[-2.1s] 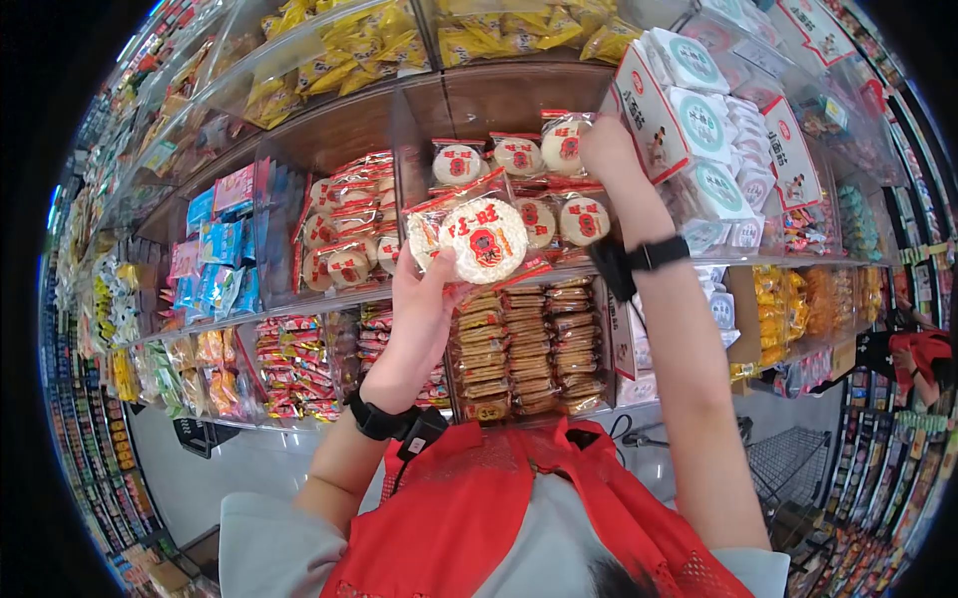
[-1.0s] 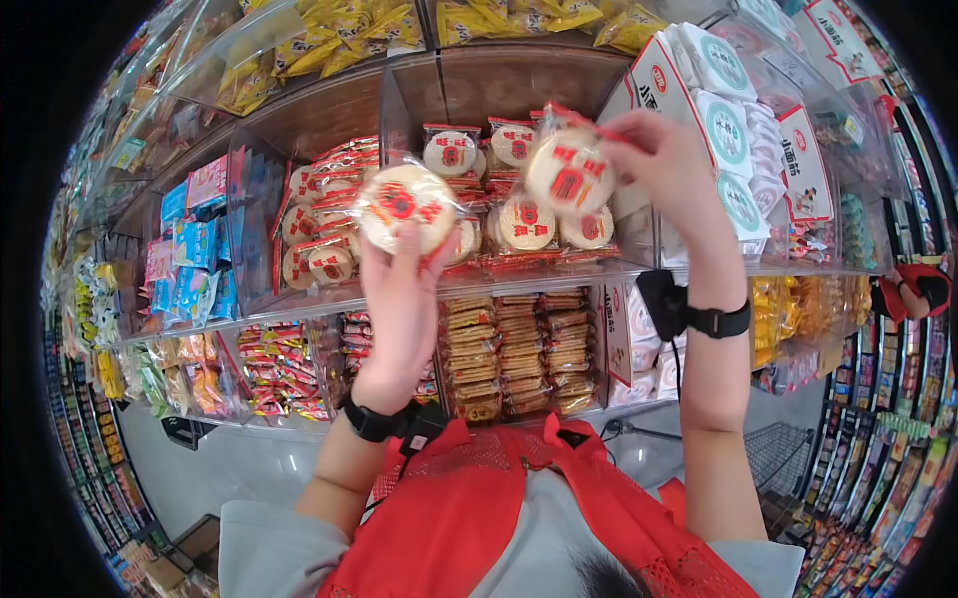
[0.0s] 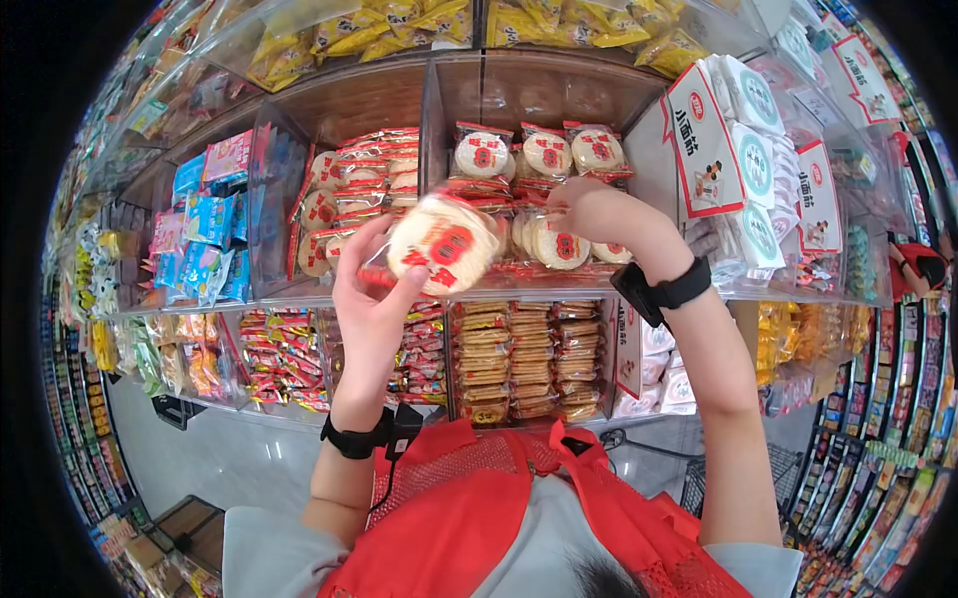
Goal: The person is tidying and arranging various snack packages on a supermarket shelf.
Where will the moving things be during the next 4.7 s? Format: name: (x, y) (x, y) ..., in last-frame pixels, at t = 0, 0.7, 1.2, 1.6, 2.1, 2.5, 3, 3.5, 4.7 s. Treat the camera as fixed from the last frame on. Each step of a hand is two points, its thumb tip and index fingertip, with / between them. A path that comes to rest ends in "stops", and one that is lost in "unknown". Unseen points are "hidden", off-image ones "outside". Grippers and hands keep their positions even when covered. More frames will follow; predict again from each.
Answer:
round rice cracker pack: (442, 247) (544, 134) (541, 156) (550, 162) stops
round rice cracker pack: (597, 151) hidden hidden (590, 150) (503, 141) (494, 226) (495, 238) stops
round rice cracker pack: hidden hidden hidden hidden hidden (600, 157) (600, 157) (600, 157) (635, 199)
left hand: (418, 264)/(382, 219) (423, 245)/(408, 198) (425, 257)/(422, 220) (418, 262)/(414, 229) (411, 264)/(410, 233) (400, 269)/(398, 239) (503, 212)/(522, 195) (513, 220)/(540, 175) (616, 165)/(622, 167)
right hand: (555, 226)/(555, 211) (552, 134)/(561, 133) (541, 166)/(556, 135) (577, 169)/(598, 134) (492, 174)/(529, 128) (498, 203)/(504, 186) (570, 235)/(568, 214) (579, 307)/(587, 286) (577, 306)/(583, 277)

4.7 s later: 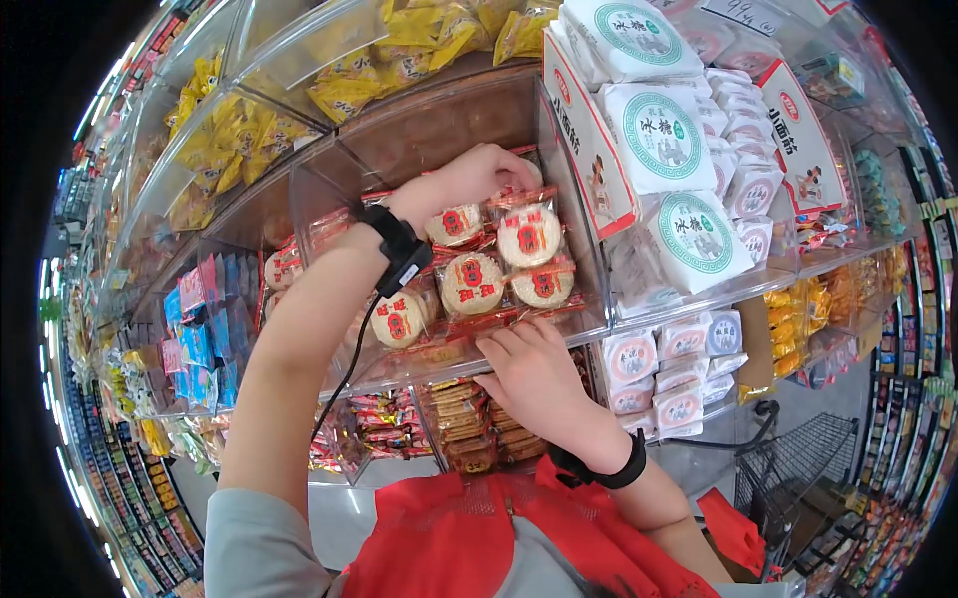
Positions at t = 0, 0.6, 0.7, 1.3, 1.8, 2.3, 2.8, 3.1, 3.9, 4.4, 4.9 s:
round rice cracker pack: (454, 223) (454, 223) (454, 223) (454, 223) (454, 223) (454, 223) (462, 182) (519, 170) (474, 180) (452, 197) (452, 197)
round rice cracker pack: hidden (510, 174) (487, 127) (509, 310) (495, 350) (494, 353) (495, 355) (494, 354) (495, 353) (524, 313) (443, 302)
round rice cracker pack: (528, 235) (525, 234) (525, 234) (525, 234) (529, 204) (513, 190) stops
left hand: (520, 188)/(531, 186) (508, 170)/(496, 136) (482, 128)/(466, 111) (450, 249)/(450, 221) (518, 238)/(522, 176) (473, 179)/(466, 153) (454, 173)/(457, 156) (496, 162)/(495, 147) (470, 207)/(497, 145) (448, 197)/(465, 155) (441, 335)/(465, 244)
right hand: (486, 378)/(487, 344) (487, 378)/(488, 347) (484, 379)/(484, 340) (514, 325)/(519, 307) (509, 359)/(508, 335) (508, 363)/(509, 337) (511, 364)/(509, 336) (509, 362)/(509, 337) (511, 365)/(509, 334) (526, 347)/(522, 313) (491, 355)/(481, 329)

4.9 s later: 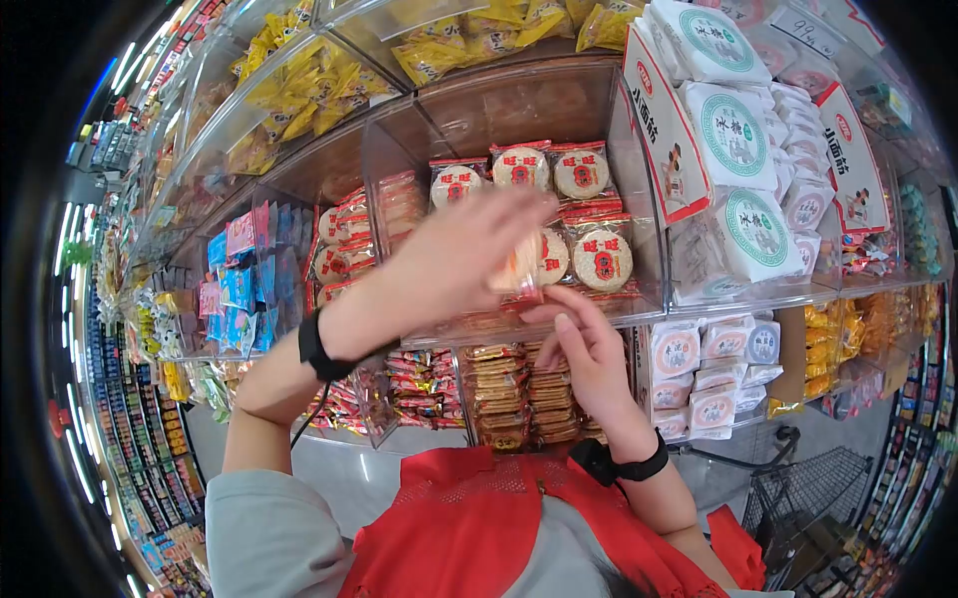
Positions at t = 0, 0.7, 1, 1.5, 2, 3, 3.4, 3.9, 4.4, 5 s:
round rice cracker pack: (515, 262) (537, 256) (535, 264) (519, 228) (459, 285) (441, 295) (441, 295) hidden hidden hidden
blue Peppa Pig snack pack: hidden hidden hidden hidden hidden (244, 330) (244, 330) (244, 330) (237, 328) (218, 348)
left hand: (507, 296)/(545, 209) (514, 234)/(520, 218) (529, 267)/(542, 235) (481, 246)/(475, 233) (497, 286)/(479, 288) (380, 476)/(378, 458) (321, 537)/(313, 527) (299, 531)/(293, 523) (253, 427)/(249, 416) (210, 399)/(208, 372)
right hand: (553, 322)/(545, 296) (580, 315)/(560, 297) (580, 321)/(561, 305) (605, 341)/(587, 330) (639, 348)/(625, 334) (648, 385)/(638, 372) (405, 440)/(400, 432) (311, 475)/(314, 461) (235, 357)/(222, 336) (217, 372)/(200, 357)

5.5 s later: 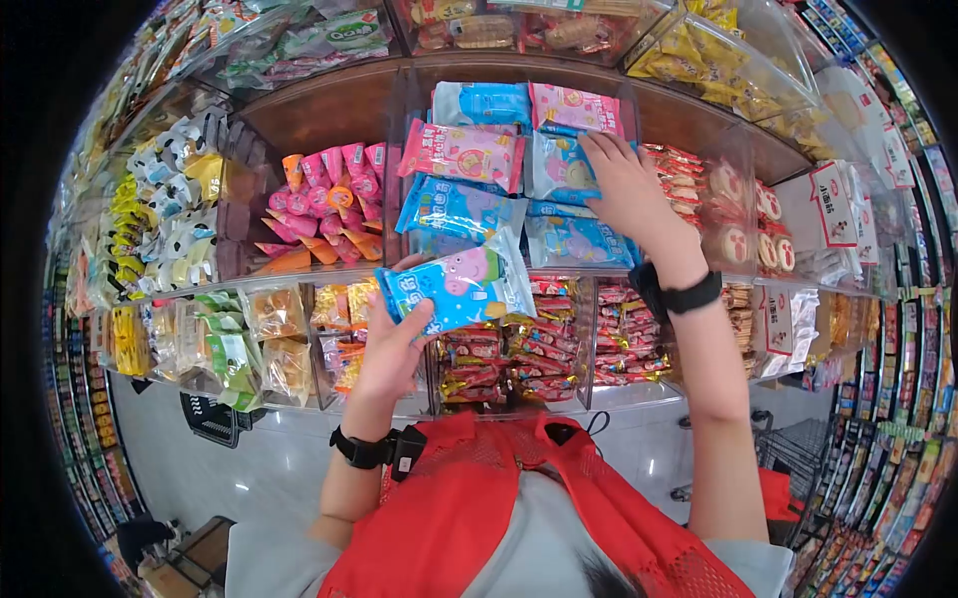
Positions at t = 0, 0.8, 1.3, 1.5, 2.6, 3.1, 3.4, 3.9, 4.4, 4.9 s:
blue Peppa Pig snack pack: (457, 287) (423, 297) (441, 297) (421, 276) (602, 229) (585, 231) stops
blue Peppa Pig snack pack: (569, 167) (610, 232) (527, 242) (548, 224) (670, 314) (613, 147) (591, 177) (589, 169) stops
pink snack pack: (576, 111) (576, 111) (576, 111) (576, 111) (576, 111) (576, 111) (576, 111) (596, 112) (520, 143) (664, 244)
pink snack pack: (463, 154) (463, 154) (463, 154) (463, 154) (463, 154) (463, 154) (463, 154) (473, 153) (483, 153) (494, 152)
left hand: (432, 304)/(419, 260) (386, 270)/(404, 259) (426, 295)/(427, 263) (410, 271)/(407, 236) (610, 223)/(629, 202) (584, 161)/(588, 133) (571, 154)/(576, 143) (568, 120)/(586, 76) (563, 210)/(504, 130) (456, 162)/(480, 129)
right hand: (593, 181)/(585, 138) (626, 225)/(681, 210) (558, 236)/(518, 208) (574, 221)/(548, 193) (687, 297)/(697, 283) (661, 286)/(683, 256) (665, 299)/(680, 271) (606, 260)/(597, 230) (559, 267)/(593, 209) (653, 290)/(672, 260)

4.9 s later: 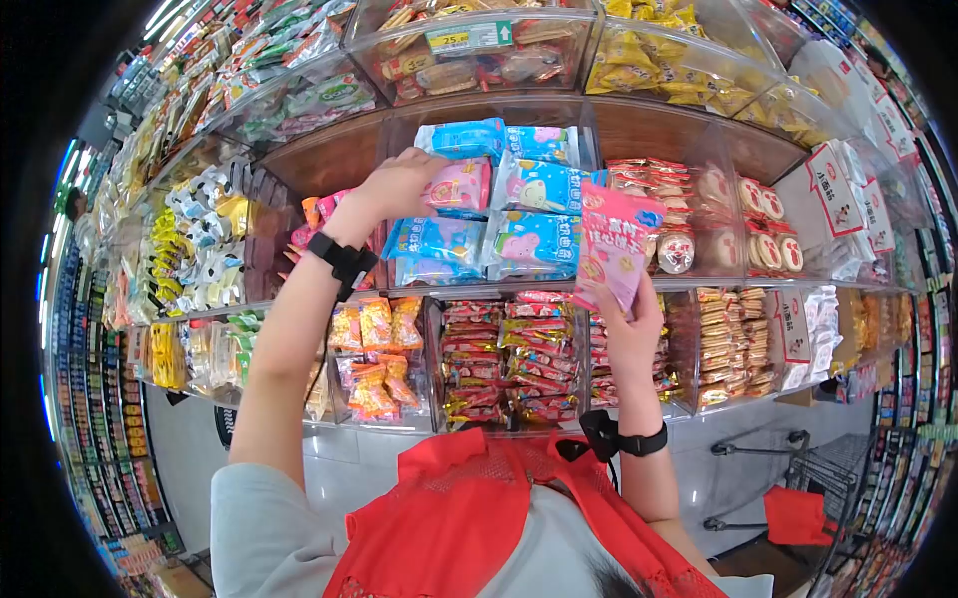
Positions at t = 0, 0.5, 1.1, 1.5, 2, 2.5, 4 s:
pink snack pack: (614, 247) (666, 284) (653, 277) (589, 263) (433, 256) (447, 223) (433, 219)
pink snack pack: (454, 185) (537, 128) (451, 163) (440, 181) stops
left hand: (425, 198)/(442, 167) (537, 125)/(559, 130) (428, 186)/(435, 141) (428, 230)/(439, 160) (413, 277)/(436, 239) (432, 247)/(439, 201) (340, 507)/(330, 491)
right hand: (602, 292)/(625, 262) (647, 322)/(669, 296) (656, 303)/(650, 288) (590, 302)/(589, 281) (538, 335)/(533, 302) (596, 332)/(588, 311) (432, 392)/(440, 368)

